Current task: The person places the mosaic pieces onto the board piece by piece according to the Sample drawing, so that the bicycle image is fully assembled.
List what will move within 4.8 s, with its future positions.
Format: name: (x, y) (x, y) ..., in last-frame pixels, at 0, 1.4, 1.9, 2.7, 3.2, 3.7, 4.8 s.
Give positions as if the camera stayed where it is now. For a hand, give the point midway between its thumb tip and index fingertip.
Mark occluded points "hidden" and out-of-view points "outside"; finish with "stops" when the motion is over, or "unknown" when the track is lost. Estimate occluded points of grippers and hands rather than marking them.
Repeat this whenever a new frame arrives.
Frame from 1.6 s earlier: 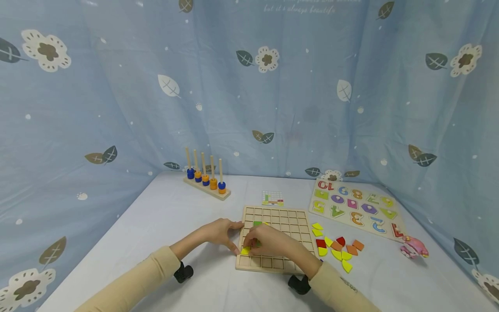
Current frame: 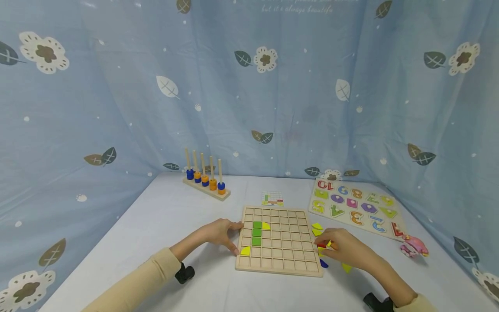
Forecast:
yellow quarter-circle mosaic piece: (321, 250) (325, 255) (309, 248) (270, 252) (258, 251) stops
right hand: (316, 253) (323, 262) (308, 252) (268, 254) (255, 255) (251, 255) (279, 249)

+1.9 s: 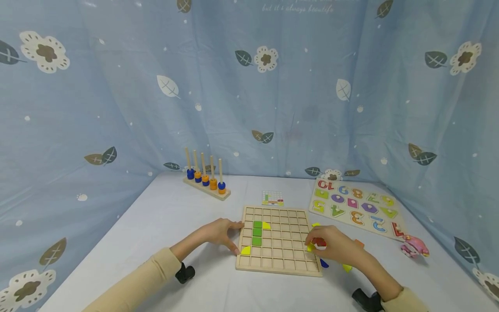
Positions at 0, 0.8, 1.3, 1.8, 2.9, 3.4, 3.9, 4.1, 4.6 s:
yellow quarter-circle mosaic piece: (310, 248) (270, 251) (258, 250) stops
right hand: (308, 252) (268, 254) (255, 254) (252, 255) (280, 249) (312, 251) (336, 266) (344, 270) (346, 271)

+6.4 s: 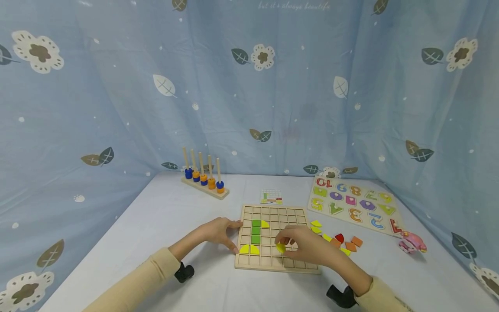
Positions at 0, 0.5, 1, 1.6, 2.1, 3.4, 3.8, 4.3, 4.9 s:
yellow quarter-circle mosaic piece: (281, 248) (262, 247) (251, 255) (245, 258) stops
right hand: (279, 252) (259, 251) (247, 259) (243, 263) (242, 263) (291, 255) (311, 257) (328, 257) (333, 257)

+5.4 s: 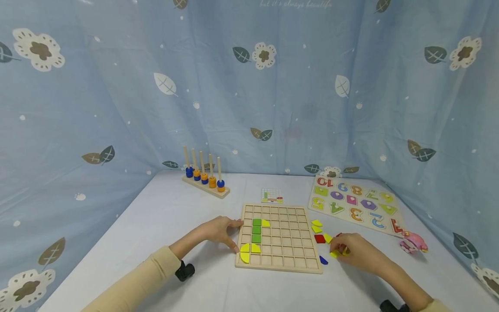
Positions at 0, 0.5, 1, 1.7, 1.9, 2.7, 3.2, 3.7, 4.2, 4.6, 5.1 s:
yellow quarter-circle mosaic piece: (334, 254) (318, 250) (293, 251) (266, 256) (259, 259) (254, 258) stops
right hand: (333, 260) (318, 254) (292, 255) (264, 260) (257, 261) (250, 262) (261, 259) (294, 232) (316, 225) (329, 235) (335, 246)

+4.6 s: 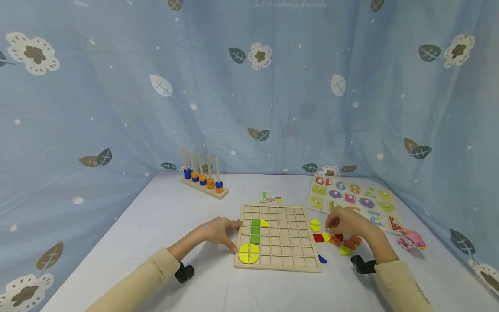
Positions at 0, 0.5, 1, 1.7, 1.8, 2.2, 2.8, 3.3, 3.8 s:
orange square mosaic piece: (334, 241) (335, 242) (335, 239) (304, 241) (298, 242) (280, 243) (264, 248) stops
right hand: (327, 234) (333, 245) (334, 245) (303, 245) (298, 246) (279, 248) (263, 252) (262, 252) (275, 250)

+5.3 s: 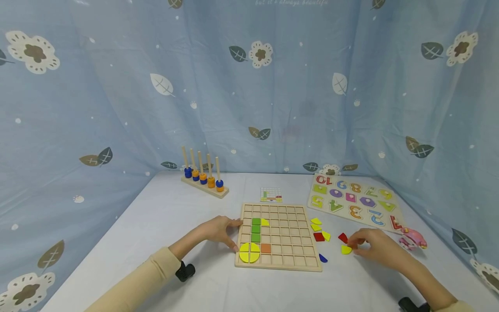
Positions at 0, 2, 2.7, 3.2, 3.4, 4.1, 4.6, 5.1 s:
orange square mosaic piece: (353, 244) (307, 237) (281, 244) (276, 249) stops
right hand: (351, 254) (305, 242) (278, 248) (273, 251) (273, 251) (280, 249) (306, 244) (332, 248)

